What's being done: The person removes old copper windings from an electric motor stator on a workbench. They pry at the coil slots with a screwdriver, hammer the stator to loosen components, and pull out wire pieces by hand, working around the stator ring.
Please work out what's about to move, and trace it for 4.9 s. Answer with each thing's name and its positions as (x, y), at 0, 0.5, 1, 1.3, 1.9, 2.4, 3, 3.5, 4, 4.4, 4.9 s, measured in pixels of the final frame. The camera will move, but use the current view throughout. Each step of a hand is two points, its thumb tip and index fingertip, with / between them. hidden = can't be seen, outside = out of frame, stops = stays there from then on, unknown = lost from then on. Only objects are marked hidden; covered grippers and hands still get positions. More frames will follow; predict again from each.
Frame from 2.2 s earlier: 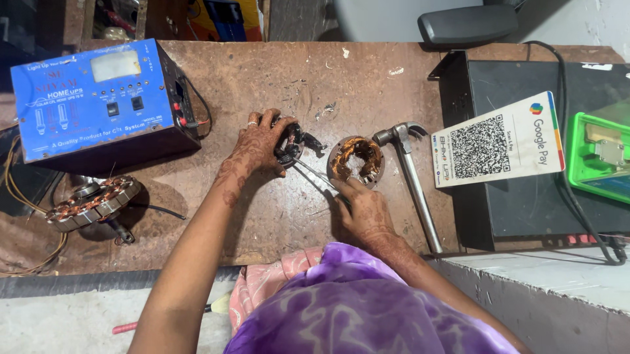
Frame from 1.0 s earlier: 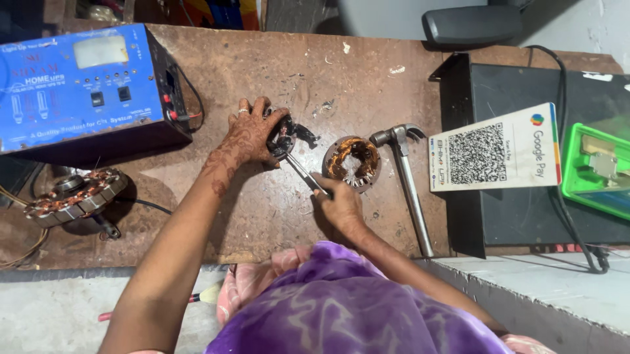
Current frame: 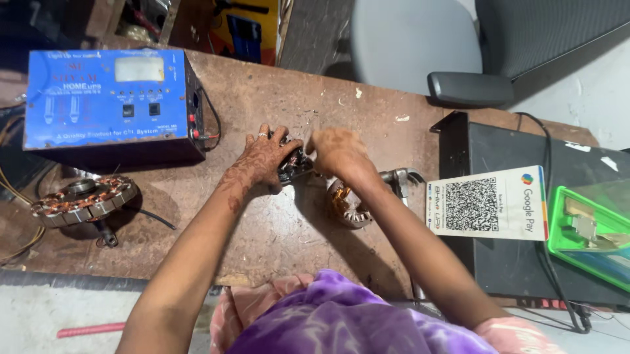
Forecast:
green-handled screwdriver: (315, 169) (307, 213) (307, 197) (300, 192) (303, 195) (299, 206) (300, 204) (301, 207) (303, 219) (301, 214) (298, 223)
right hand: (331, 166)/(314, 157) (306, 215)/(308, 215) (305, 212)/(307, 196) (300, 217)/(301, 211) (305, 212)/(300, 214) (300, 227)/(296, 209) (300, 225)/(293, 225) (300, 228)/(295, 227) (302, 231)/(306, 216) (302, 232)/(302, 217) (285, 213)/(277, 204)

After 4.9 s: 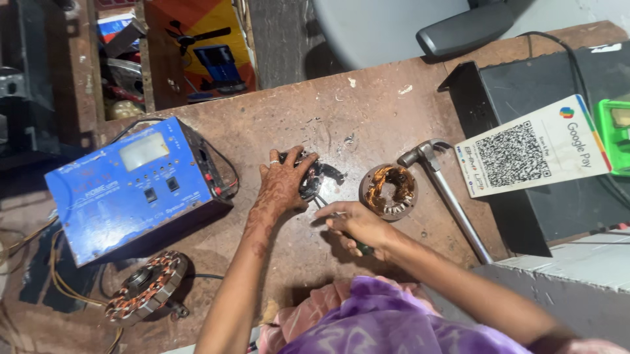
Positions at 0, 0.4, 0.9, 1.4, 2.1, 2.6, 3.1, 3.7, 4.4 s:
stator ring with blackened windings and white slots: (310, 179) (310, 178) (314, 185) (321, 213) (334, 213) (334, 218) (332, 199) (330, 197) (326, 195)
green-handled screwdriver: (346, 231) (356, 168) (402, 234) (370, 212) (376, 220) (368, 211) (364, 197) (369, 198) (376, 210)
left hand: (302, 212)/(315, 157) (299, 207)/(315, 155) (315, 215)/(320, 158) (304, 187)/(308, 171) (352, 238)/(342, 192) (351, 218)/(337, 188) (338, 187)/(334, 175) (337, 206)/(327, 174) (324, 211)/(313, 169)
right hand: (330, 226)/(319, 219) (329, 166)/(326, 166) (375, 229)/(371, 204) (354, 228)/(356, 197) (367, 238)/(368, 213) (360, 233)/(361, 205) (350, 206)/(354, 187) (360, 206)/(361, 178) (367, 226)/(372, 191)

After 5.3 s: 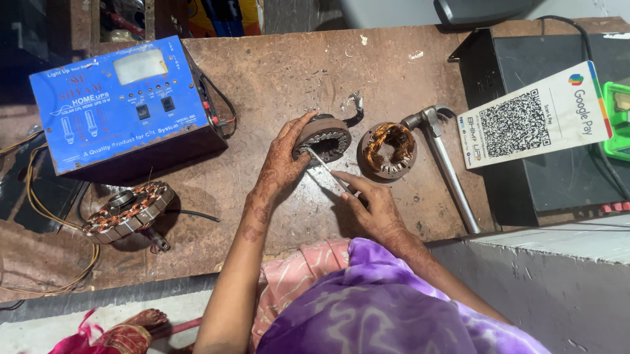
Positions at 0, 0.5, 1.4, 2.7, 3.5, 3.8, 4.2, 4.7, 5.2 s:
stator ring with blackened windings and white slots: (322, 140) (322, 140) (325, 138) (325, 145) (316, 143) (305, 142) (327, 125) (354, 131) (360, 137)
stator ring with bright copper windings: (388, 150) (388, 150) (388, 150) (384, 152) (361, 162) (350, 166) (348, 169) (348, 184) (348, 184)
green-handled screwdriver: (340, 181) (336, 177) (341, 186) (406, 137) (388, 159) (377, 166) (376, 167) (384, 162) (390, 190)
left hand: (310, 158)/(316, 111) (310, 157)/(317, 112) (312, 152)/(315, 108) (326, 165)/(322, 126) (321, 158)/(304, 121) (308, 154)/(290, 120) (324, 138)/(299, 105) (333, 133)/(323, 112) (346, 144)/(332, 119)
right hand: (341, 194)/(336, 173) (343, 193)/(334, 170) (340, 185)/(330, 167) (404, 152)/(410, 124) (369, 177)/(385, 149) (363, 184)/(376, 157) (364, 183)/(374, 156) (377, 165)/(379, 153) (372, 156)/(375, 148)

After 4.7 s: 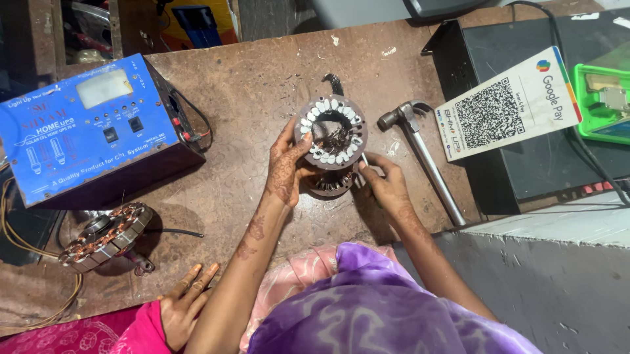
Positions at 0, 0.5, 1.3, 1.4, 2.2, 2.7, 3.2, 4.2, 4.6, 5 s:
stator ring with blackened windings and white slots: (331, 133) (338, 138) (340, 146) (340, 146) (340, 153) (339, 155) (339, 160) (336, 166) (323, 141) (322, 142)
green-handled screwdriver: (365, 160) (373, 188) hidden hidden hidden (376, 159) (375, 167) (372, 191) (357, 164) (362, 147)
left hand: (309, 137)/(299, 116) (324, 147)/(309, 122) (330, 164)/(317, 138) (329, 162)/(317, 138) (328, 168)/(312, 145) (326, 171)/(311, 147) (325, 175)/(309, 148) (322, 178)/(311, 158) (312, 156)/(299, 134) (313, 158)/(293, 135)
right hand: (359, 164)/(360, 152) (351, 156)/(355, 147) (357, 157)/(363, 155) (356, 155)/(362, 153) (355, 161)/(363, 154) (354, 160)/(364, 145) (351, 161)/(361, 153) (354, 188)/(361, 174) (342, 164)/(352, 146) (348, 162)/(360, 143)

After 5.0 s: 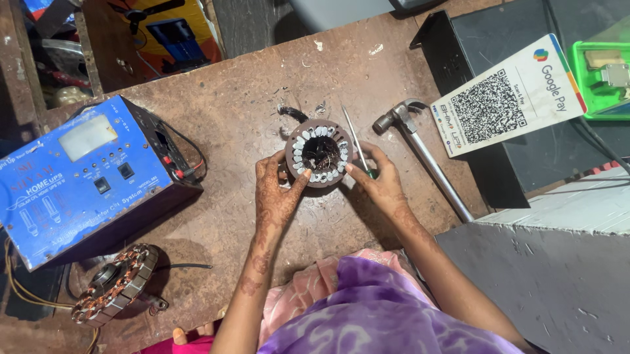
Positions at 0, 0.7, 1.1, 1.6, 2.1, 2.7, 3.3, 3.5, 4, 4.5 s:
stator ring with blackened windings and white slots: (319, 153) (318, 154) (320, 148) (316, 155) (310, 148) (324, 142) (325, 138) (324, 143) stops
green-handled screwdriver: (360, 152) (360, 142) (359, 139) (361, 159) (351, 146) (361, 151) (367, 155) (378, 169) (398, 183) (392, 193)
left hand: (312, 172)/(289, 150) (310, 152)/(278, 131) (314, 145)/(295, 127) (318, 145)/(307, 115) (301, 138)/(280, 131) (321, 128)/(301, 110) (317, 119)/(300, 106) (317, 126)/(299, 112) (319, 134)/(304, 113) (319, 134)/(305, 113)
right hand: (348, 170)/(357, 147) (343, 154)/(355, 133) (343, 158)/(353, 130) (355, 170)/(361, 151) (341, 161)/(346, 140) (351, 168)/(358, 148) (363, 170)/(363, 149) (377, 187)/(377, 160) (405, 209)/(400, 188) (395, 206)/(392, 191)

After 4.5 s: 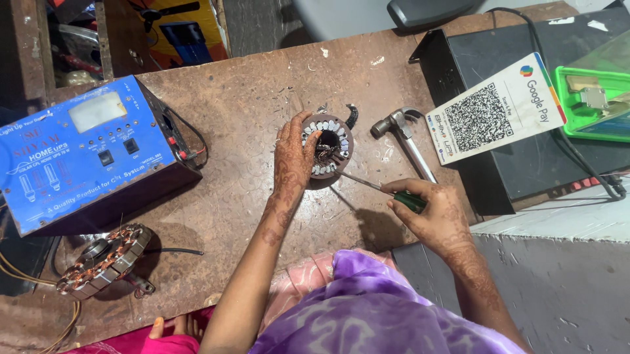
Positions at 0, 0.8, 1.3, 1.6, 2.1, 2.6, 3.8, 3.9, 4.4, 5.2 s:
green-handled screwdriver: (385, 191) (351, 167) hidden hidden hidden hidden (378, 171) (371, 167) (368, 168) (371, 149)
left hand: (318, 133)/(307, 112) (317, 132)/(305, 112) (316, 135)/(304, 113) (316, 135)/(304, 115) (318, 135)/(304, 112) (344, 171)/(343, 164) (339, 179)/(342, 152) (336, 182)/(335, 146) (319, 174)/(328, 157) (332, 175)/(335, 147)
right hand: (387, 204)/(385, 189) (355, 143)/(352, 140) (341, 128)/(345, 124) (344, 130)/(346, 125) (348, 131)/(348, 127) (350, 133)/(351, 129) (364, 186)/(363, 177) (366, 179)/(365, 168) (355, 176)/(357, 169) (352, 152)/(350, 149)

